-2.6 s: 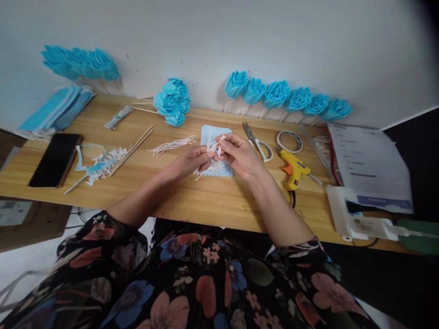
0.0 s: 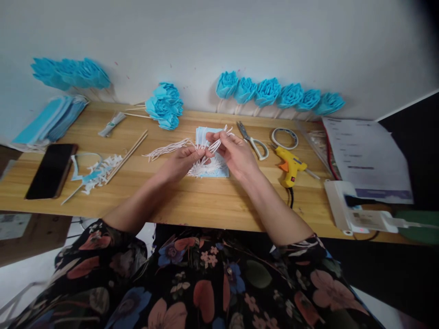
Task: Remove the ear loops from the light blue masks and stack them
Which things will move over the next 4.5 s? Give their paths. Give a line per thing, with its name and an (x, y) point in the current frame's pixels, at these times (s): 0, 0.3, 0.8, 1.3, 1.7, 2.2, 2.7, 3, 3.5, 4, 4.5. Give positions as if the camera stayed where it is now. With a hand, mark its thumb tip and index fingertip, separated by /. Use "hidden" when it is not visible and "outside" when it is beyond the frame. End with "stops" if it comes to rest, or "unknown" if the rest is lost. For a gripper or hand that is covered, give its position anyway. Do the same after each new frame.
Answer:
bundle of white ear loops: (210, 148) (208, 153) (222, 143) (208, 151) (207, 150) (208, 151) (237, 140) (217, 143) (221, 141) (250, 134) (218, 145)
left hand: (206, 150)/(210, 159) (210, 155)/(212, 167) (209, 154)/(212, 166) (210, 153)/(210, 166) (212, 155)/(208, 167) (213, 156)/(210, 168) (210, 153)/(209, 165) (214, 159)/(210, 170) (215, 159)/(211, 170) (204, 140)/(204, 153) (207, 145)/(207, 157)
right hand: (216, 132)/(212, 140) (209, 138)/(202, 147) (239, 118)/(235, 126) (208, 138)/(208, 145) (206, 138)/(205, 148) (206, 139)/(205, 147) (244, 108)/(239, 122) (206, 143)/(208, 140) (219, 129)/(216, 139) (261, 108)/(247, 122) (208, 135)/(208, 146)

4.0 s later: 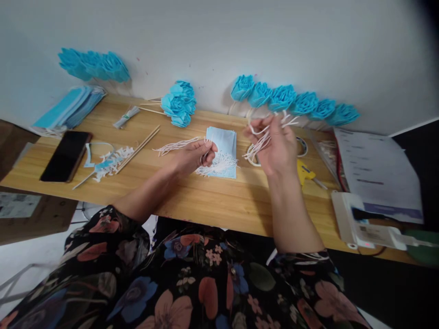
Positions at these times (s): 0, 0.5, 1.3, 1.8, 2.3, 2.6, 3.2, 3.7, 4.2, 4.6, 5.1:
bundle of white ear loops: (264, 137) (227, 146) (236, 148) (221, 150) (225, 151) (228, 151) (226, 148) (225, 151) (231, 148) (240, 152) (252, 163)
left hand: (216, 140)/(215, 152) (219, 144)/(218, 156) (210, 134)/(217, 141) (215, 142)/(222, 140) (214, 141)/(225, 142) (218, 143)/(227, 145) (221, 147)/(223, 153) (222, 155)/(225, 134) (221, 155)/(225, 131) (220, 155)/(218, 126) (235, 160)/(236, 153)
right hand: (278, 112)/(262, 125) (223, 135)/(220, 145) (245, 120)/(235, 139) (208, 150)/(209, 148) (208, 149)/(210, 152) (208, 147)/(213, 151) (213, 147)/(215, 157) (214, 145)/(214, 153) (229, 133)/(224, 147) (246, 119)/(238, 137) (243, 121)/(233, 138)

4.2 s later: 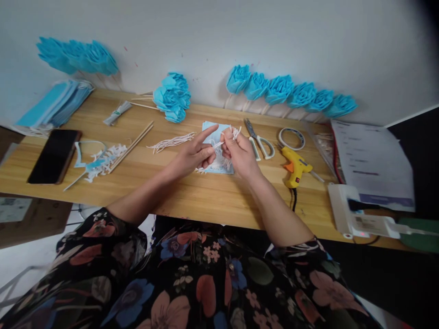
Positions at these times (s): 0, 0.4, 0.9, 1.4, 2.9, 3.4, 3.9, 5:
bundle of white ear loops: (225, 142) (234, 145) (238, 146) (230, 149) (170, 145) (181, 143) (169, 150) (169, 150)
tangled clump of white ear loops: (216, 164) (216, 164) (216, 164) (216, 164) (216, 164) (216, 164) (216, 164) (215, 154)
left hand: (217, 150)/(221, 126) (216, 150)/(213, 120) (231, 155)/(233, 148) (218, 145)/(205, 159) (164, 139)/(164, 138) (176, 145)/(179, 134) (205, 159)/(205, 158) (211, 147)/(212, 150)
right hand: (224, 127)/(221, 142) (242, 112)/(234, 131) (239, 113)/(229, 133) (247, 112)/(234, 106) (186, 135)/(183, 125) unknown

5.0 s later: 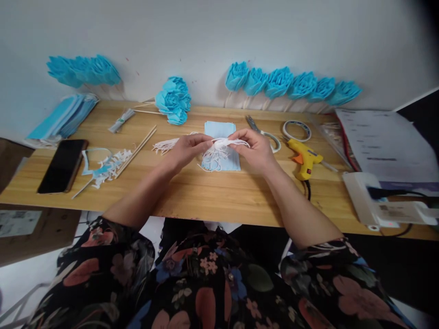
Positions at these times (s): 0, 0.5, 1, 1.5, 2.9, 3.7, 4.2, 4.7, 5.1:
bundle of white ear loops: (167, 144) (167, 144) (167, 144) (167, 144) (167, 144) (176, 142) (169, 147) stops
single white ear loop: hidden (212, 140) (215, 139) (176, 131) hidden hidden hidden hidden hidden
single white ear loop: hidden hidden hidden hidden hidden hidden hidden (222, 141) (230, 133)
left hand: (216, 143)/(216, 147) (210, 139)/(207, 148) (214, 139)/(212, 146) (162, 133)/(164, 135) (132, 125)/(144, 119) (170, 146)/(172, 131) (186, 148)/(189, 136) (210, 142)/(209, 145) (225, 139)/(223, 139)
right hand: (229, 145)/(229, 143) (235, 146)/(231, 143) (217, 145)/(211, 132) (190, 129)/(186, 130) unknown

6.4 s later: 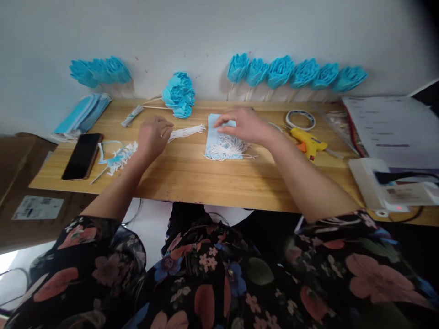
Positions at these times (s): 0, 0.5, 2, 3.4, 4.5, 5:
tangled clump of white ear loops: (226, 147) (229, 126) (244, 165) stops
single white ear loop: hidden hidden hidden hidden (224, 133) (190, 119)
left hand: (173, 129)/(175, 130) (196, 131)/(200, 132) (221, 128)/(219, 139) (172, 131)/(173, 132) (224, 135)/(220, 139) (177, 122)/(178, 124)
right hand: (216, 130)/(212, 130) (230, 118)/(232, 123) (229, 119)/(221, 115) (196, 123)/(192, 127) (226, 133)/(226, 136) (204, 119)/(203, 120)

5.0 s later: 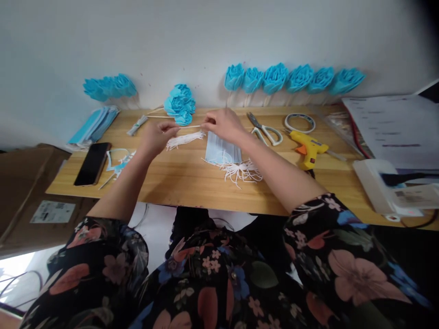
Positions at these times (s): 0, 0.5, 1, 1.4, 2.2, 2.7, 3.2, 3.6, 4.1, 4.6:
single white ear loop: (190, 126) (186, 135) hidden hidden hidden hidden hidden hidden hidden hidden
single white ear loop: hidden hidden (225, 148) (224, 145) (203, 126) (186, 137) hidden hidden hidden hidden
single white ear loop: hidden hidden hidden hidden hidden hidden (223, 153) (220, 145) (192, 132) (187, 135)
left hand: (178, 129)/(179, 131) (173, 136)/(174, 134) (211, 149)/(213, 149) (223, 143)/(223, 147) (197, 126)/(198, 128) (177, 138)/(180, 140) (179, 139)/(181, 128) (220, 152)/(225, 140) (180, 137)/(181, 138) (175, 141)/(177, 141)
right hand: (204, 126)/(202, 127) (201, 129)/(196, 130) (227, 152)/(229, 154) (224, 146)/(227, 148) (226, 137)/(224, 136) (228, 135)/(226, 136) (222, 149)/(225, 151) (221, 142)/(222, 146) (205, 127)/(205, 129) (198, 134)/(194, 133)

